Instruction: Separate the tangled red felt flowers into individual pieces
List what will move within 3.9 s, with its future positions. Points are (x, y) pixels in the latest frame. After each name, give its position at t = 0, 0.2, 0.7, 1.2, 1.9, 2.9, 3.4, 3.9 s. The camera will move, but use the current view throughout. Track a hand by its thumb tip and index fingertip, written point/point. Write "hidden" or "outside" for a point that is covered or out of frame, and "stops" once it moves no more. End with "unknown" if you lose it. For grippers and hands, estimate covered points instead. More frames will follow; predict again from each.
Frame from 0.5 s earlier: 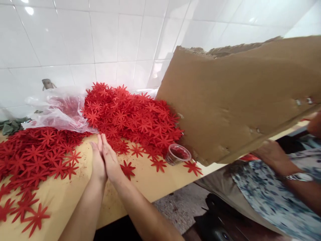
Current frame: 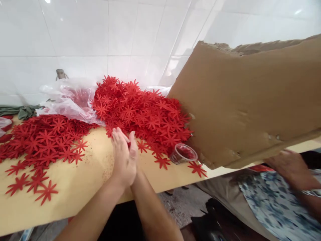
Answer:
small clump of red felt flowers: (128, 143) (128, 144) (126, 149) hidden hidden hidden (123, 138) hidden
right hand: (128, 133)/(115, 126) (132, 137)/(118, 128) (128, 141)/(116, 138) unknown

